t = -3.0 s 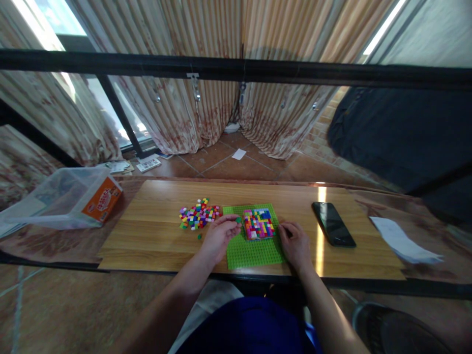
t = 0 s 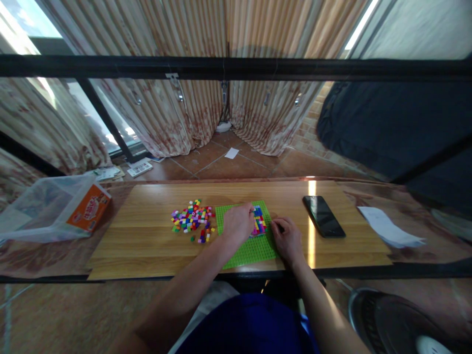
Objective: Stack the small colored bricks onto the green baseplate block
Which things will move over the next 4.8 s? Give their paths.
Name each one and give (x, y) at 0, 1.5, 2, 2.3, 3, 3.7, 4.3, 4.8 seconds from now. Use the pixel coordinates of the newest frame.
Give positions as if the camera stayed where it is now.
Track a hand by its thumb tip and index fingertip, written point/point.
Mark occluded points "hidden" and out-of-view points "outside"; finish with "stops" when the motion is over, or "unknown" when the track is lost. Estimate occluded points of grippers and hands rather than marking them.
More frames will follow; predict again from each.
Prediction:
left hand: (250, 214)/(253, 213) (183, 227)/(186, 223) (190, 211)/(190, 205) (189, 211)/(191, 208) (200, 224)/(199, 218) (200, 226)/(202, 228) (200, 226)/(201, 229) (201, 229)/(202, 222)

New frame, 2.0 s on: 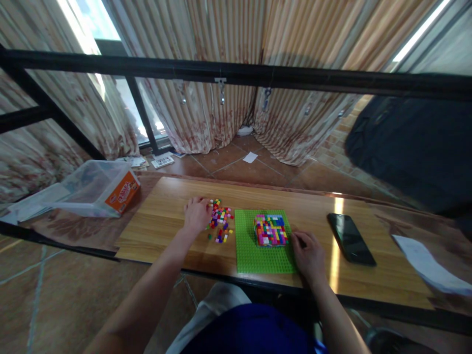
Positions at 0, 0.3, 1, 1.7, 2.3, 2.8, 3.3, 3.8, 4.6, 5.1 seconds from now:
left hand: (210, 208)/(210, 203) (209, 208)/(210, 206) (222, 223)/(221, 216) (222, 225)/(222, 227) (221, 224)/(220, 228) (220, 227)/(221, 221) (219, 227)/(220, 225) (221, 224)/(220, 219) (221, 224)/(220, 223) (219, 221)/(218, 222)

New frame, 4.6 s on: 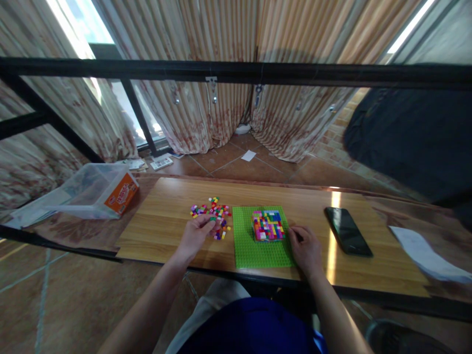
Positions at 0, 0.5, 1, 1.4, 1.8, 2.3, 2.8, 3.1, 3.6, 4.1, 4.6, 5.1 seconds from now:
small white brick: (214, 219) (211, 218) (214, 218) (215, 218) (216, 217) (247, 218) hidden hidden hidden hidden hidden hidden
left hand: (218, 222)/(218, 220) (216, 218)/(216, 220) (215, 221)/(218, 223) (214, 220)/(218, 217) (219, 218)/(218, 219) (247, 221)/(251, 216) (266, 222)/(267, 219) (269, 222)/(270, 220) stops

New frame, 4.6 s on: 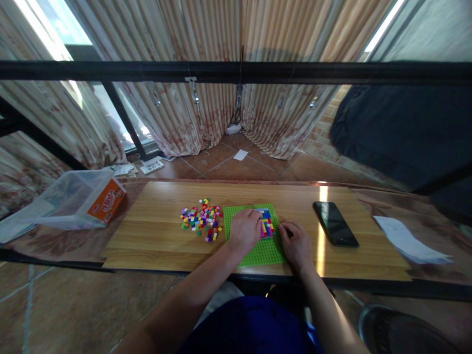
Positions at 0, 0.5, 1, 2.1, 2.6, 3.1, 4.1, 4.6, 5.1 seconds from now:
small red brick: hidden hidden hidden hidden hidden hidden (219, 226) (245, 221) (255, 216)
left hand: (261, 220)/(262, 220) (260, 218)/(261, 220) (261, 219)/(260, 224) (205, 239)/(209, 236) (210, 240)/(212, 234) (210, 232)/(215, 230) (219, 228)/(221, 227) (244, 222)/(249, 222) (255, 219)/(261, 215)

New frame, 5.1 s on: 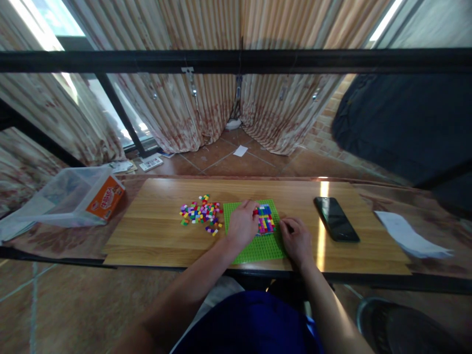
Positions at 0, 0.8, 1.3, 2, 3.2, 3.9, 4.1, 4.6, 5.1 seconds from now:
left hand: (255, 216)/(261, 211) (258, 216)/(263, 212) (255, 216)/(259, 218) (257, 214)/(258, 214) (219, 213)/(221, 205) (206, 202)/(204, 204) (203, 203)/(204, 205) (208, 204)/(206, 206) (203, 208)/(208, 207)

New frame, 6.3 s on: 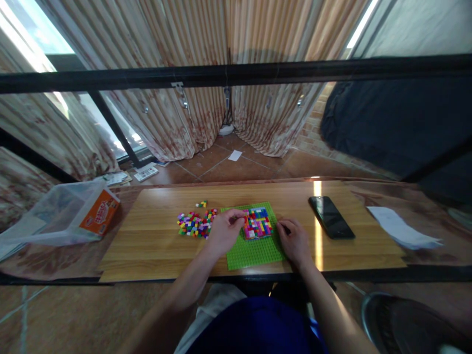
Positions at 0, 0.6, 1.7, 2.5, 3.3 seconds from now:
small red brick: (246, 216) (252, 235) (274, 229) (265, 218) (265, 217)
left hand: (242, 220)/(247, 218) (252, 235)/(251, 231) (206, 234)/(210, 231) stops
right hand: (279, 224)/(276, 227) (263, 239)/(260, 231) (277, 231)/(278, 229) (267, 218)/(268, 214) (267, 219)/(269, 215)

